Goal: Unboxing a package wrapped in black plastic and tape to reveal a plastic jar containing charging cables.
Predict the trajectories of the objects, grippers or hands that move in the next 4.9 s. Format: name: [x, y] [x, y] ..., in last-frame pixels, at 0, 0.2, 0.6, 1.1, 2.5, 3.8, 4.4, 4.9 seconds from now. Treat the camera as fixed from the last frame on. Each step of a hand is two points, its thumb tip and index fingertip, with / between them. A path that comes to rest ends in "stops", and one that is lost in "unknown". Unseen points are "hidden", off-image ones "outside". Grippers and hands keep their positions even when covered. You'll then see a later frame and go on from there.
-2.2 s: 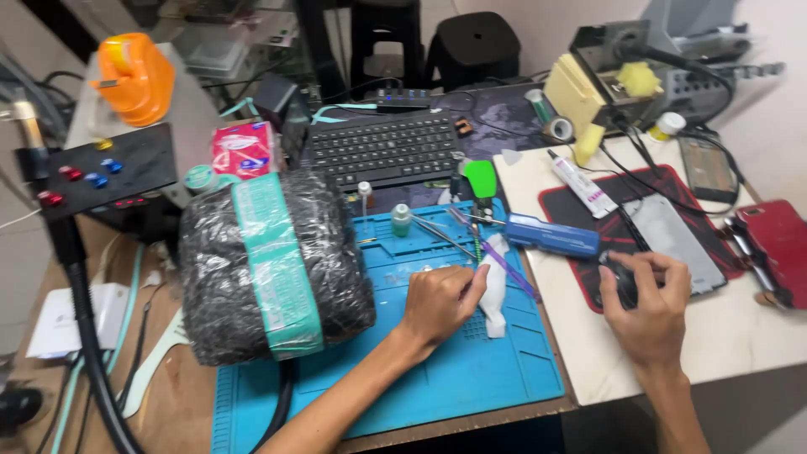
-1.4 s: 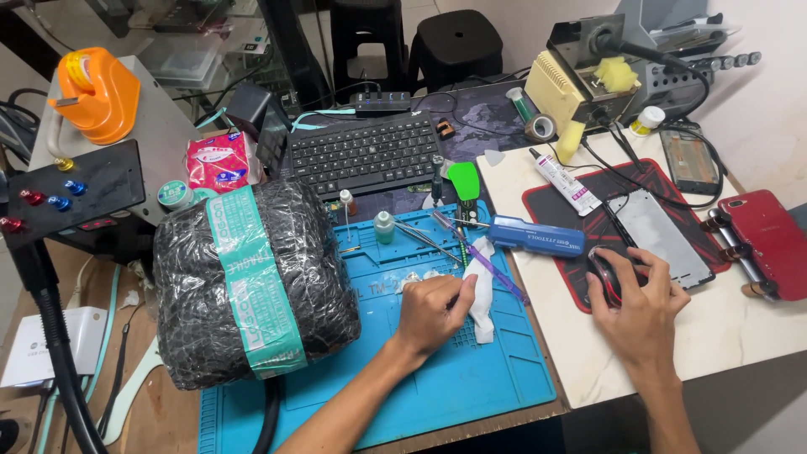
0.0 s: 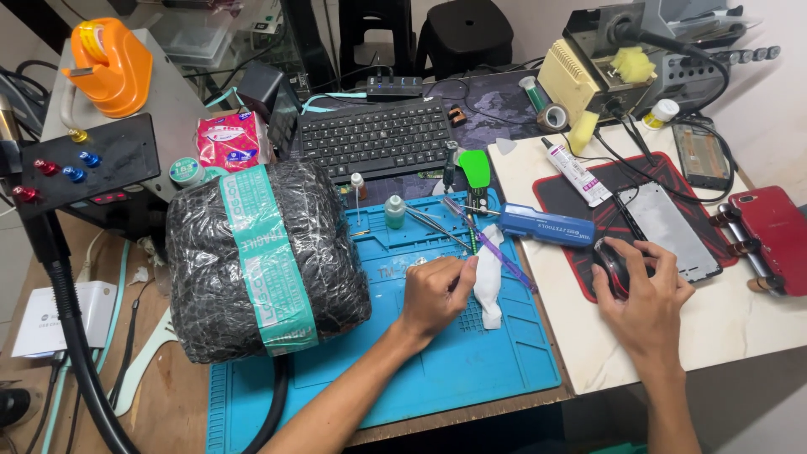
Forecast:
black plastic-wrapped package with teal tape: [267, 261] [267, 261] [267, 261] [267, 261] [267, 261] [380, 317] stops
left hand: [474, 261]/[457, 293] [461, 253]/[448, 283] [434, 230]/[436, 230] [429, 228]/[433, 235] [248, 246]/[228, 246] [338, 353]/[279, 308] [397, 318]/[400, 289] [379, 322]/[382, 309]
right hand: [597, 273]/[608, 243] [608, 259]/[635, 237] [510, 192]/[503, 180] [470, 165]/[445, 162] [352, 244]/[359, 205] [419, 286]/[422, 258] [416, 298]/[417, 250] [422, 285]/[415, 255]

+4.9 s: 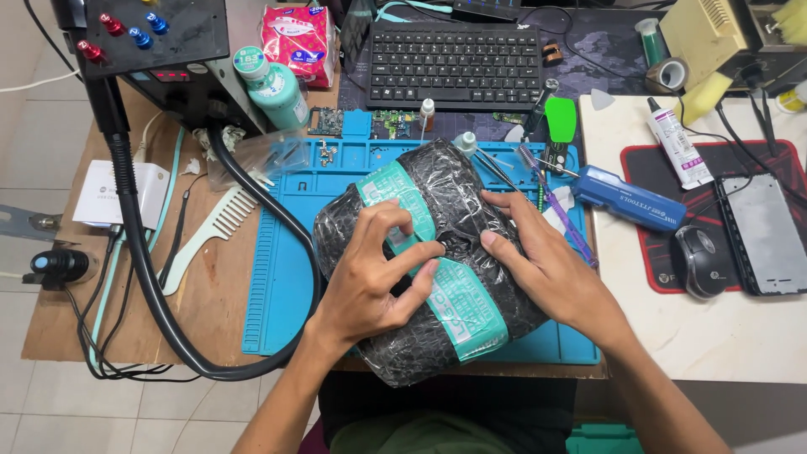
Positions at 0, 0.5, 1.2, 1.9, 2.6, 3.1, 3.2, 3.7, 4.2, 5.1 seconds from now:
left hand: [435, 264]/[439, 252] [423, 264]/[424, 252] [419, 269]/[434, 257] [423, 267]/[433, 257] [428, 268]/[451, 244] [460, 272]/[429, 289] [454, 261]/[417, 293] [508, 345]/[478, 327] [470, 316]/[436, 346] [478, 302]/[461, 300]
right hand: [485, 235]/[479, 203] [490, 248]/[463, 223] [463, 253]/[441, 233] [479, 277]/[449, 246] [478, 292]/[470, 264] [468, 293]/[507, 297] [472, 283]/[518, 297] [499, 371]/[502, 337] [515, 337]/[534, 319] [471, 295]/[468, 248]

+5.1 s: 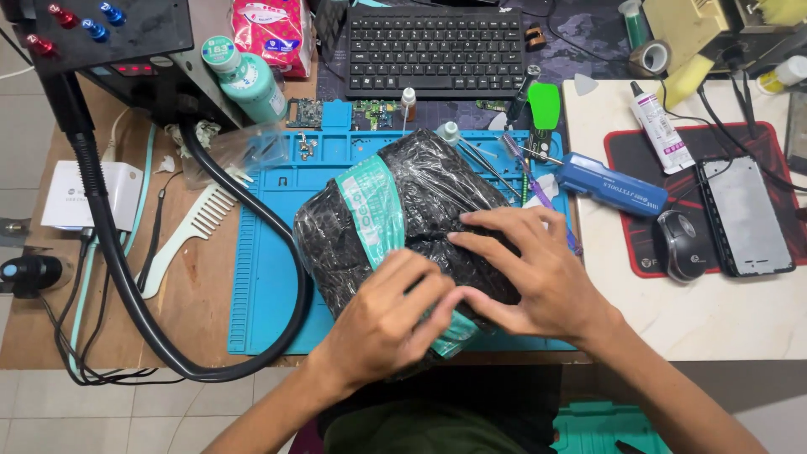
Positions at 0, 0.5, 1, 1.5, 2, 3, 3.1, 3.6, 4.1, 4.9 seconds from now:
black plastic-wrapped package with teal tape: [406, 250] [416, 258] [420, 256] [424, 261] [429, 257] [417, 259] [414, 258] [413, 252] [420, 255] [411, 255]
green-handled craft knife: [525, 183] [525, 183] [525, 183] hidden hidden [537, 247] [511, 247] [479, 221] [486, 243] [488, 225]
left hand: [465, 297]/[449, 296] [444, 254]/[445, 217] [434, 229]/[458, 200] [434, 194]/[423, 185] [416, 172]/[420, 148] [411, 170]/[412, 152] [407, 170]/[408, 151] [406, 162]/[405, 150] [407, 161]/[406, 149] [426, 226]/[431, 195]
right hand: [459, 288]/[455, 241] [473, 280]/[481, 279] [524, 204]/[536, 207] [514, 184]/[527, 185] [530, 203]/[534, 204] [481, 214]/[478, 192] [458, 221]/[460, 201] [434, 188]/[438, 196] [442, 212]/[447, 220] [439, 202]/[455, 183]

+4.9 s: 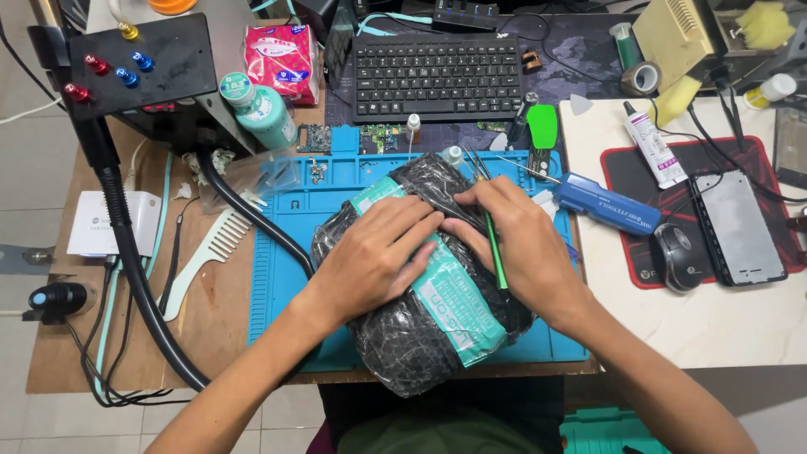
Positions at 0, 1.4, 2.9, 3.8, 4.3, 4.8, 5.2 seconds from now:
green-handled craft knife: [494, 246] [467, 250] [484, 261] [480, 241] [468, 254] [478, 255] [507, 261]
left hand: [436, 247]/[441, 219] [403, 194]/[409, 171] [435, 262]/[450, 244] [425, 265]/[447, 243] [434, 256]/[447, 243] [410, 264]/[422, 274] [416, 279]/[428, 282]
right hand: [447, 224]/[461, 205] [425, 227]/[423, 224] [459, 238]/[469, 223] [456, 240]/[480, 219] [455, 239]/[473, 219] [460, 233]/[468, 216] [466, 236]/[477, 221]

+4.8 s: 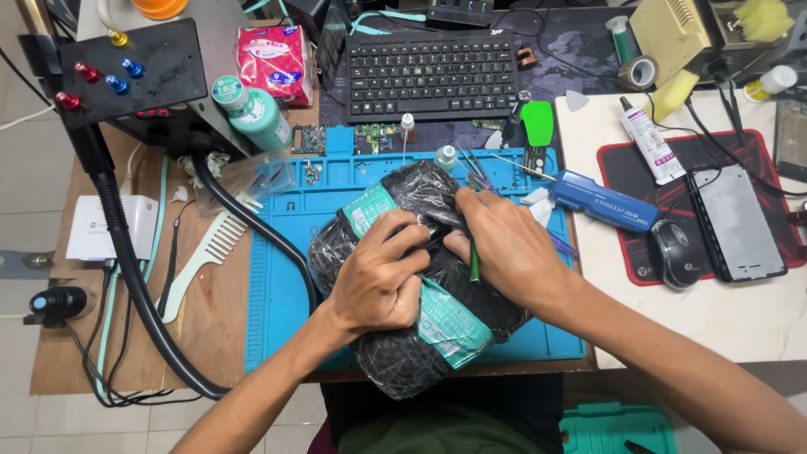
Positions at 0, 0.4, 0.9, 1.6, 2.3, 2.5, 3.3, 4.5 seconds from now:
black plastic-wrapped package with teal tape: [416, 277] [418, 279] [413, 279] [421, 277] [425, 272] [425, 276] [420, 271] [399, 273]
green-handled craft knife: [474, 255] [503, 261] [510, 300] [560, 273] [532, 370] [527, 372] [555, 342] [539, 380]
left hand: [405, 266]/[417, 276] [411, 281]/[423, 283] [469, 304]/[438, 286] [432, 294]/[394, 313] [498, 363]/[471, 349] [483, 344]/[460, 352] [472, 387]/[429, 367] [425, 235]/[446, 212]
right hand: [456, 233]/[464, 215] [461, 237]/[472, 221] [464, 290]/[466, 291] [523, 231]/[513, 260] [499, 373]/[512, 351] [502, 375]/[509, 346] [535, 329]/[528, 325] [495, 328]/[480, 329]

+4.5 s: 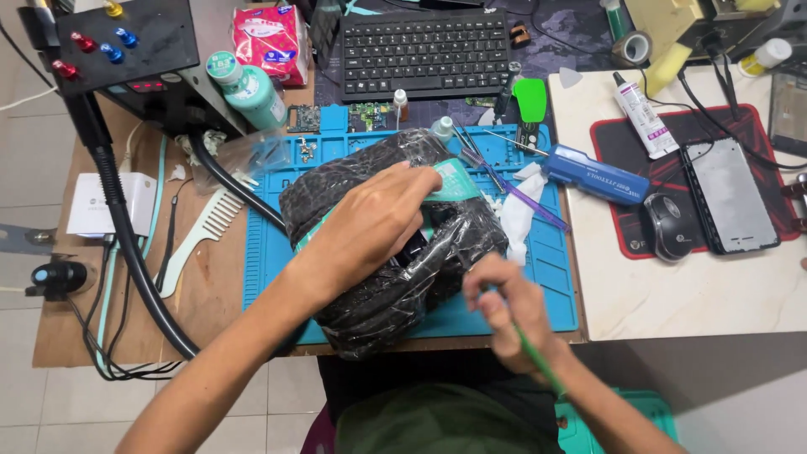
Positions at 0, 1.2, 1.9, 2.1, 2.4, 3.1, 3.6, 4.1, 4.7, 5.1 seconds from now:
green-handled craft knife: [527, 343] [575, 165] [542, 168] [594, 166] [558, 210] [571, 172] [550, 208] [482, 269] [489, 260] [517, 296]
left hand: [417, 205]/[436, 181] [433, 208]/[442, 190] [431, 199]/[437, 188] [431, 197]/[437, 188] [432, 206]/[441, 188] [443, 202]/[446, 196] [440, 205]/[443, 190] [428, 194]/[433, 182] [441, 189]/[423, 200] [427, 173]/[439, 177]
right hand: [484, 293]/[470, 297] [546, 151]/[519, 207] [509, 145]/[517, 206] [561, 138]/[556, 204] [503, 169]/[514, 232] [572, 134]/[526, 196] [548, 159]/[505, 220] [446, 224]/[440, 207] [473, 245]/[480, 239] [493, 265]/[491, 256]

